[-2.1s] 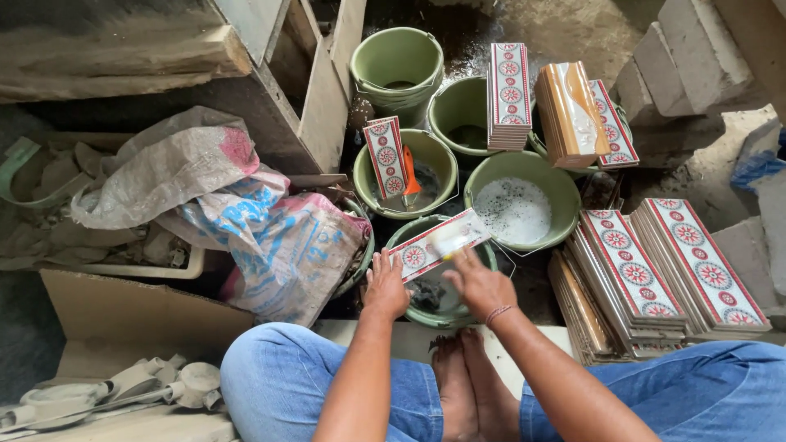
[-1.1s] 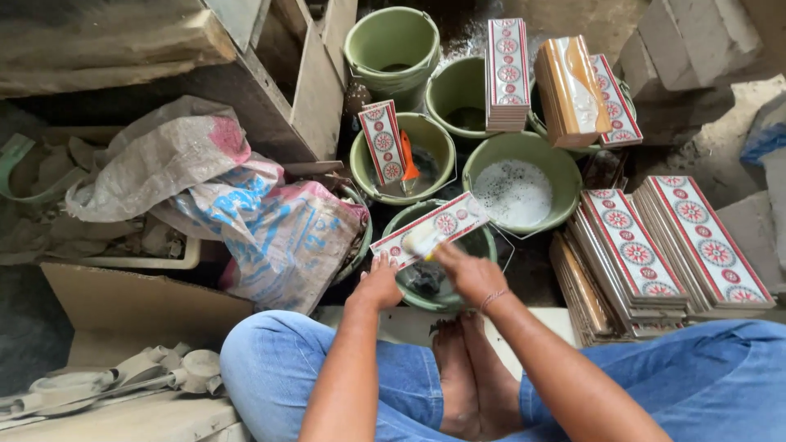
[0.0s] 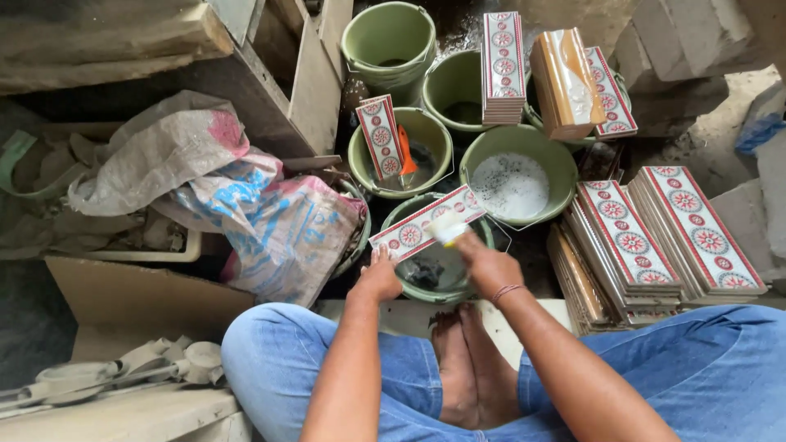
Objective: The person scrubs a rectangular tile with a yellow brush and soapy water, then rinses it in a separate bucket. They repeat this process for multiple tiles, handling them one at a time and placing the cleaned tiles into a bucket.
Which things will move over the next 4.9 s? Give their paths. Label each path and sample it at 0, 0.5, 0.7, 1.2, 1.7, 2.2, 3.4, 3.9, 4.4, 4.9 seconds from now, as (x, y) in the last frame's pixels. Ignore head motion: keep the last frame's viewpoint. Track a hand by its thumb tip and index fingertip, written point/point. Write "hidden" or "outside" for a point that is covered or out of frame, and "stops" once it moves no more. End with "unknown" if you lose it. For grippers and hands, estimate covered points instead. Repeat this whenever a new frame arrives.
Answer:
yellow-handled brush: (451, 232) (454, 222) (443, 221) (407, 242) (402, 235) (395, 262) (390, 252) (392, 253) (474, 207) (436, 233)
left hand: (395, 285)/(393, 260) (395, 287)/(392, 256) (402, 295)/(391, 256) (377, 261)/(374, 203) (376, 280)/(374, 221) (376, 293)/(373, 230) (377, 294)/(370, 231) (376, 293)/(373, 232) (393, 306)/(390, 252) (399, 308)/(390, 253)
right hand: (468, 258)/(453, 241) (463, 251)/(456, 232) (461, 244)/(448, 229) (426, 270)/(408, 249) (420, 260)/(404, 243) (427, 283)/(403, 272) (412, 274)/(392, 259) (418, 274)/(394, 262) (482, 237)/(472, 217) (459, 255)/(439, 241)

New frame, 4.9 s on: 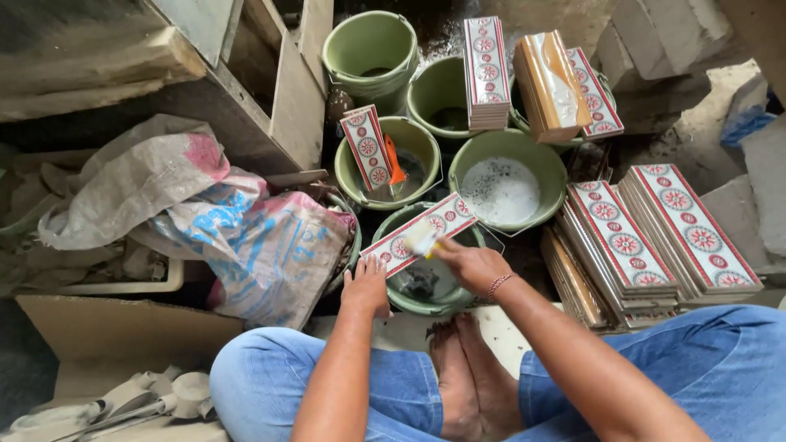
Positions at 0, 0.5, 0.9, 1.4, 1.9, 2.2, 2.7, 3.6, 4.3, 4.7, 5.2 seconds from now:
yellow-handled brush: (425, 243) (476, 227) (450, 269) (462, 231) stops
grey scrubbing cloth: (419, 281) (419, 281) (419, 281) (428, 277) (438, 251) (443, 204) (434, 210) (428, 216) (453, 200) (461, 201) (447, 230)
left hand: (393, 319)/(381, 263) (388, 318)/(381, 262) (393, 316)/(380, 261) (384, 294)/(388, 262) (401, 276)/(392, 248) (403, 271)/(394, 251) (394, 269)/(396, 253) (399, 274)/(396, 253) stops
right hand: (451, 263)/(429, 249) (486, 258)/(473, 237) (466, 271)/(463, 282) (422, 297)/(427, 295) (455, 254)/(441, 246) (414, 236)/(424, 212) (411, 233)/(413, 212) (413, 237)/(414, 216) (434, 220)/(443, 199) (445, 219)/(453, 198) (449, 241)/(446, 237)

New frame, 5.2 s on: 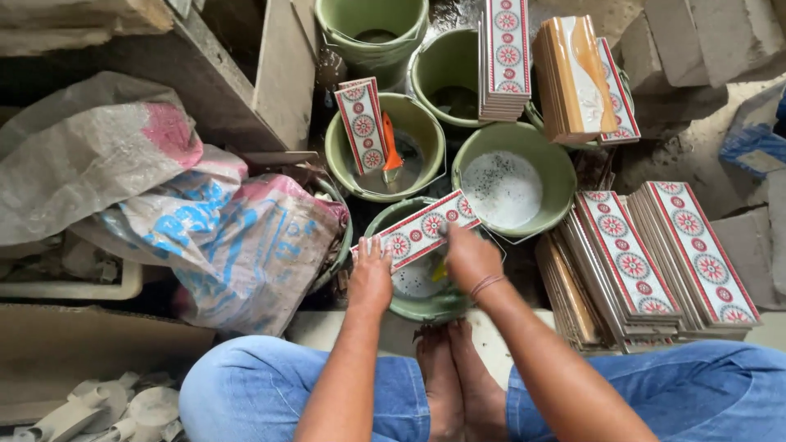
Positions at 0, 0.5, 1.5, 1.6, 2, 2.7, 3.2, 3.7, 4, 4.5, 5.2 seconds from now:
grey scrubbing cloth: (450, 233) (430, 221) (455, 202) (422, 214) (425, 212) (452, 200) (424, 217) (440, 226) (407, 232) (445, 222) (466, 199)
left hand: (391, 271)/(389, 250) (387, 269)/(389, 253) (394, 273)/(392, 250) (394, 273)/(391, 250) (393, 272)/(390, 251) (395, 272)/(392, 250) (407, 264)/(392, 250) (402, 266)/(392, 249) stops
right hand: (450, 245)/(446, 239) (417, 251)/(415, 227) (437, 219)/(439, 201) (409, 243)/(407, 222) (407, 242)/(408, 220) (416, 229)/(436, 199) (407, 250)/(410, 223) (427, 253)/(422, 235) (400, 260)/(396, 240) (435, 247)/(430, 227) (444, 218)/(451, 195)

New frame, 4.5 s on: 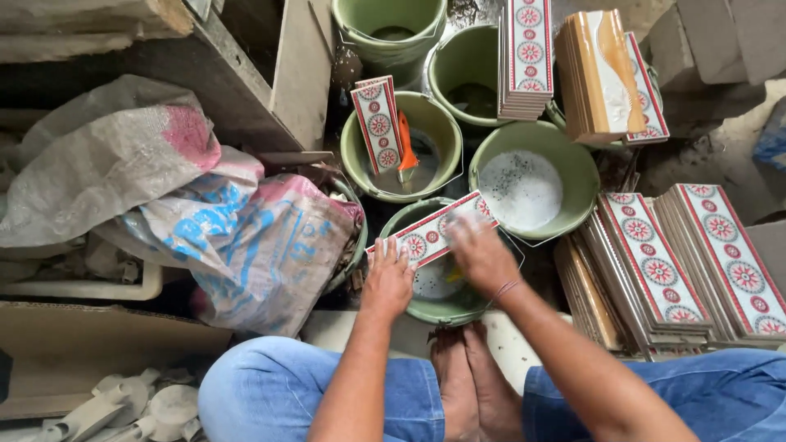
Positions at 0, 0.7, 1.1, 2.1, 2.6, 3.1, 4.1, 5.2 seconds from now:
grey scrubbing cloth: (462, 222) (484, 198) (454, 212) (414, 243) (463, 218) (479, 198) (411, 236) (476, 203)
left hand: (414, 268)/(405, 250) (412, 268)/(403, 250) (406, 275)/(404, 252) (403, 273)/(404, 254) (402, 274)/(401, 254) (404, 275)/(401, 253) (396, 278)/(398, 254) (396, 279)/(399, 257)
right hand: (450, 247)/(446, 226) (460, 217)/(468, 194) (436, 238)/(439, 217) (419, 272)/(409, 251) (454, 243)/(448, 221) (457, 219)/(462, 197) (404, 266)/(398, 244) (450, 225)/(456, 204)

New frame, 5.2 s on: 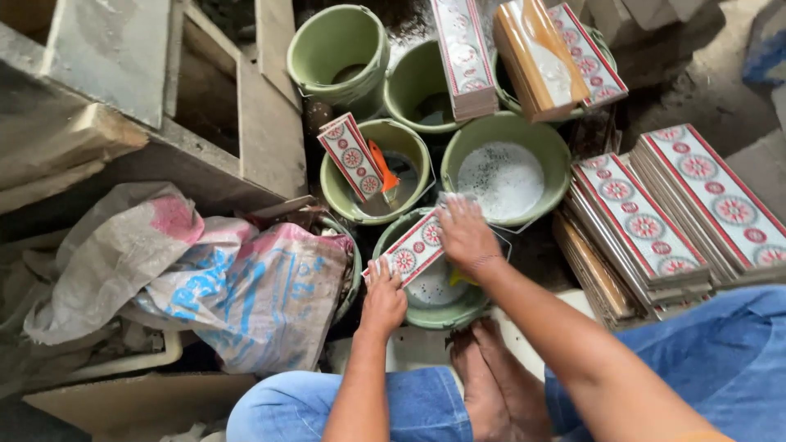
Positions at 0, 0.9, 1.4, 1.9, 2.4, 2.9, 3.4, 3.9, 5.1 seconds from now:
grey scrubbing cloth: (454, 204) (439, 232) (421, 248) (405, 237) (450, 216) (506, 189) (503, 185) (447, 213) (416, 235)
left hand: (398, 293)/(398, 271) (394, 293)/(392, 271) (398, 293)/(396, 272) (396, 295)/(396, 271) (402, 292)/(395, 272) (429, 248)/(412, 221) (412, 248)/(393, 253) (429, 264)/(444, 274) (411, 289)/(405, 270)
right hand: (435, 230)/(437, 209) (425, 256)/(422, 236) (412, 276)/(402, 258) (400, 272)/(387, 251) (443, 245)/(430, 226) (535, 179)/(536, 176) (536, 168)/(532, 165) (455, 189)/(448, 184) (405, 270)/(396, 245)

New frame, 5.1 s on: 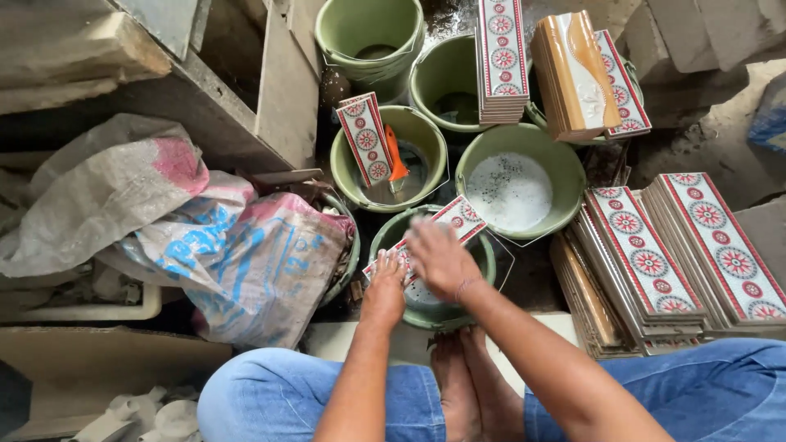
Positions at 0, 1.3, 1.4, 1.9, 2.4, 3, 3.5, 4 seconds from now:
grey scrubbing cloth: (424, 228) (420, 240) (440, 237) (464, 206) (434, 226) (456, 208) (452, 210) (414, 255)
right hand: (407, 262)/(402, 236) (404, 283)/(400, 250) (427, 266)/(420, 238) (444, 236)/(446, 207) (420, 252)/(418, 228) (439, 233)/(436, 207) (433, 236)/(435, 210) (414, 288)/(402, 263)

